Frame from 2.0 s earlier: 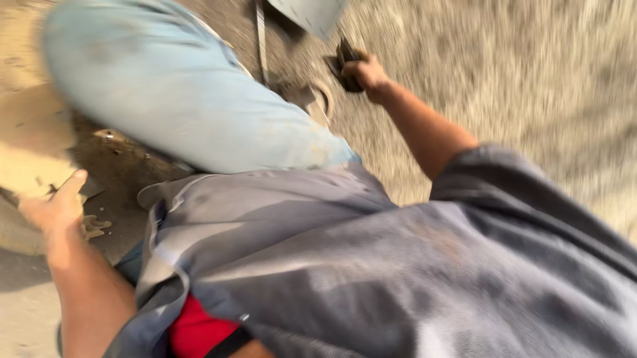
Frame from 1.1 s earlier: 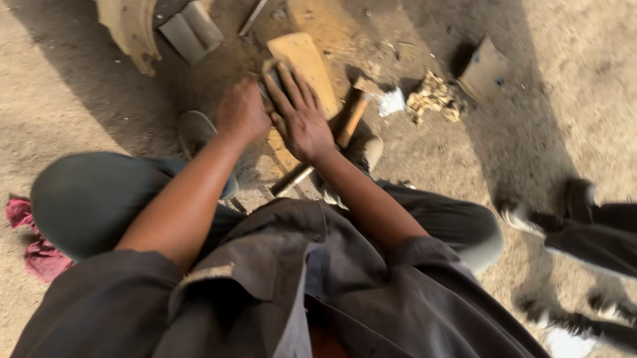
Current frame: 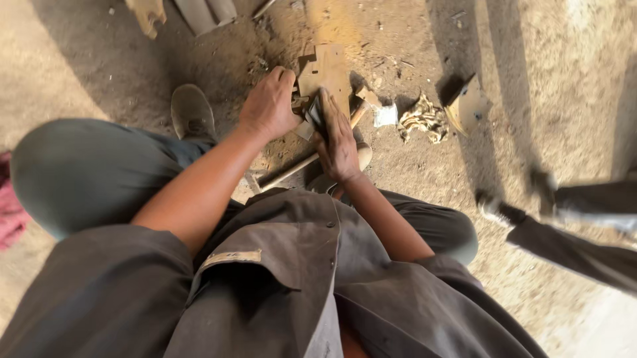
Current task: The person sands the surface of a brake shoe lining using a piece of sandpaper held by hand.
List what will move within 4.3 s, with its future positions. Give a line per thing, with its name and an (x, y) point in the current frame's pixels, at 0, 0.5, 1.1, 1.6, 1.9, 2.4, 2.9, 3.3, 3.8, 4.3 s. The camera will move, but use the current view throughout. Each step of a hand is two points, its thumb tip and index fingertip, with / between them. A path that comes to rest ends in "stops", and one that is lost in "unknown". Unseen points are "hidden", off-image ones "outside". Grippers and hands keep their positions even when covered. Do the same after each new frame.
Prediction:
curved tan brake shoe: (323, 82) (325, 80) (323, 77) (321, 75) (318, 74) (329, 74) (325, 80) (317, 77) (318, 85) (324, 63)
folded gray sandpaper: (316, 113) (314, 108) (305, 69) (301, 85) (304, 59) (306, 67) (301, 111) (300, 110) (293, 111) (298, 88)
left hand: (293, 116)/(288, 77) (299, 107)/(293, 80) (297, 108)/(289, 80) (299, 104)/(291, 76) (300, 108)/(288, 78) (295, 106)/(289, 82) (297, 105)/(289, 81) (295, 92)/(284, 72) (291, 103)/(285, 63) (289, 94)/(281, 66)
right hand: (314, 132)/(319, 99) (321, 124)/(317, 92) (305, 93)/(303, 65) (309, 86)/(304, 63) (310, 78)/(305, 51) (317, 85)/(308, 60) (309, 110)/(303, 85) (311, 115)/(302, 94) (318, 131)/(297, 96) (311, 101)/(308, 70)

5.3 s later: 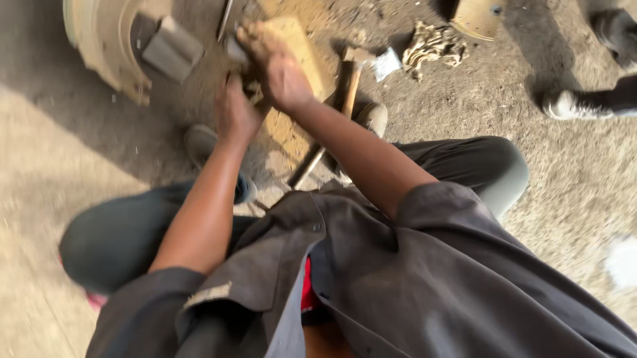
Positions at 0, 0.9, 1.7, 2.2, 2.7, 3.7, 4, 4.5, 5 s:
curved tan brake shoe: (291, 60) (288, 57) (288, 63) (289, 64) (285, 70) stops
folded gray sandpaper: (240, 50) (270, 56) (257, 42) (263, 79) (269, 104) (272, 106) (278, 116) (288, 118) (277, 108)
left hand: (271, 97)/(247, 74) (274, 95)/(247, 74) (277, 97)/(250, 86) (277, 103)/(246, 84) (268, 117)/(245, 85) (277, 113)/(258, 97) (274, 111)/(255, 95) (269, 113)/(254, 95) (270, 116)/(255, 98)
right hand: (265, 71)/(260, 56) (282, 79)/(282, 52) (262, 66)/(261, 28) (280, 97)/(263, 67) (288, 106)/(274, 80) (279, 112)/(272, 86) (289, 115)/(271, 94) (297, 120)/(281, 99) (290, 101)/(281, 79)

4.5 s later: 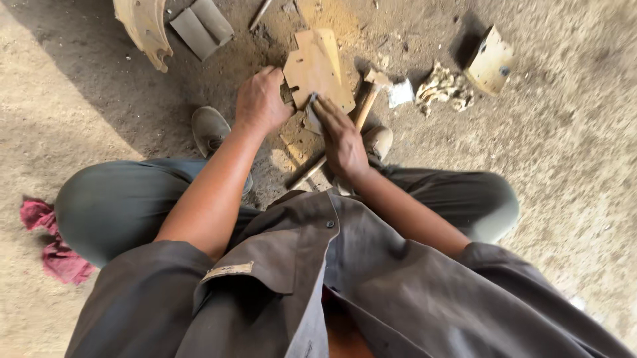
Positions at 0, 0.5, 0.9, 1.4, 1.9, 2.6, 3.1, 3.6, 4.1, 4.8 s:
folded gray sandpaper: (314, 112) (305, 100) (312, 101) (312, 60) (349, 48) (286, 71) (296, 107) (351, 98) (346, 77) (307, 76)
right hand: (322, 116)/(312, 93) (320, 96)/(316, 73) (328, 97)/(326, 70) (331, 69)/(316, 45) (347, 44)/(343, 33) (327, 86)/(300, 70) (330, 107)/(317, 93) (347, 100)/(348, 83) (343, 76)/(344, 72) (328, 79)/(323, 63)

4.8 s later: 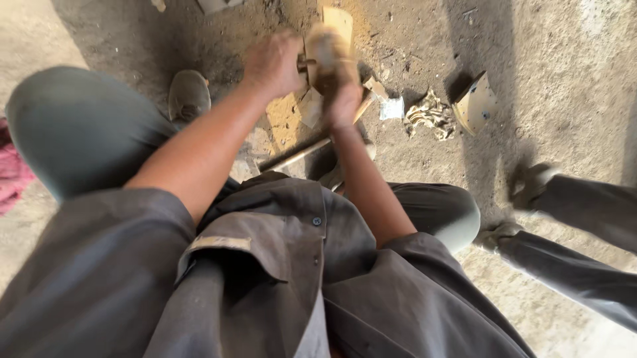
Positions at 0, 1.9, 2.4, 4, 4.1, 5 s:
curved tan brake shoe: (328, 48) (331, 41) (330, 43) (314, 52) (318, 44) (318, 30)
folded gray sandpaper: (324, 55) (309, 41) (284, 59) (336, 73) (340, 73) (301, 6)
left hand: (304, 75)/(293, 57) (295, 79)/(293, 46) (298, 75)/(288, 41) (295, 41)/(290, 28) (295, 35)/(287, 30) (292, 34)/(296, 26)
right hand: (345, 65)/(344, 47) (325, 79)/(332, 59) (332, 92)/(345, 69) (337, 90)/(345, 72) (341, 92)/(348, 73) (317, 41)/(316, 43)

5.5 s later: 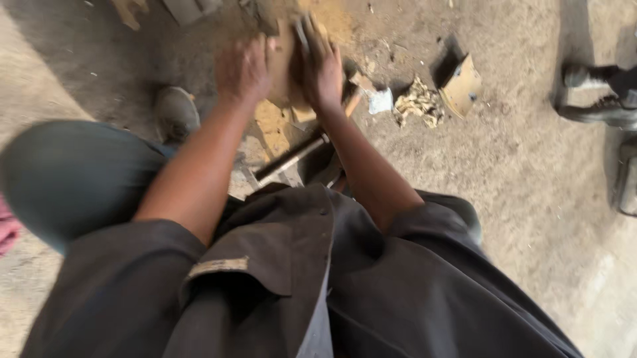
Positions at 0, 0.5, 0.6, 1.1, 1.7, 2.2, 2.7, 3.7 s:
folded gray sandpaper: (304, 38) (307, 63) (303, 104) (312, 108) (316, 70) (322, 54) (321, 52) (290, 60)
left hand: (271, 42)/(260, 43) (270, 40)/(259, 37) (269, 42)/(259, 39) (275, 51)/(268, 54) (275, 49)/(262, 56) stops
right hand: (305, 62)/(307, 39) (316, 82)/(312, 68) (316, 112)/(307, 93) (316, 111)/(311, 91) (323, 78)/(320, 66) (324, 62)/(323, 51) (325, 64)/(324, 65) (297, 69)/(311, 50)

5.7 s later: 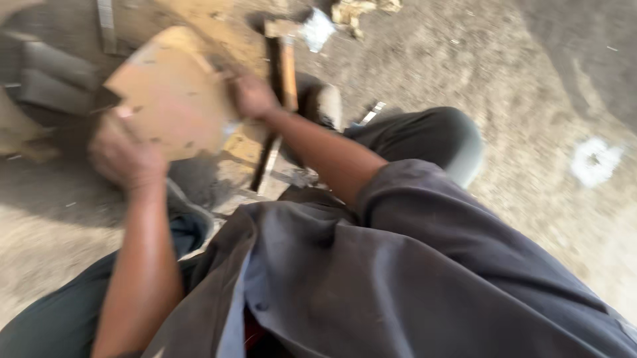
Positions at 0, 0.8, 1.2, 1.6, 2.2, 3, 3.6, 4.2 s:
curved tan brake shoe: (171, 94) (178, 84) (186, 79) (204, 83) (179, 117) (172, 126) (151, 101) (173, 120)
folded gray sandpaper: (221, 72) (192, 125) (259, 103) (262, 108) (247, 127) (243, 126) (266, 77) (221, 101)
left hand: (123, 109)/(128, 112) (120, 96)/(130, 98) (125, 78)/(135, 83) (177, 92)/(170, 93) (143, 122)/(146, 120) (123, 126)/(135, 143) (104, 108)/(104, 123) (124, 110)/(94, 114)
right hand: (222, 83)/(216, 64) (205, 132)/(203, 106) (256, 78)/(253, 90) (256, 78)/(241, 83) (232, 104)/(232, 108) (263, 148)/(254, 132) (243, 119)/(242, 110) (218, 104)/(216, 89)

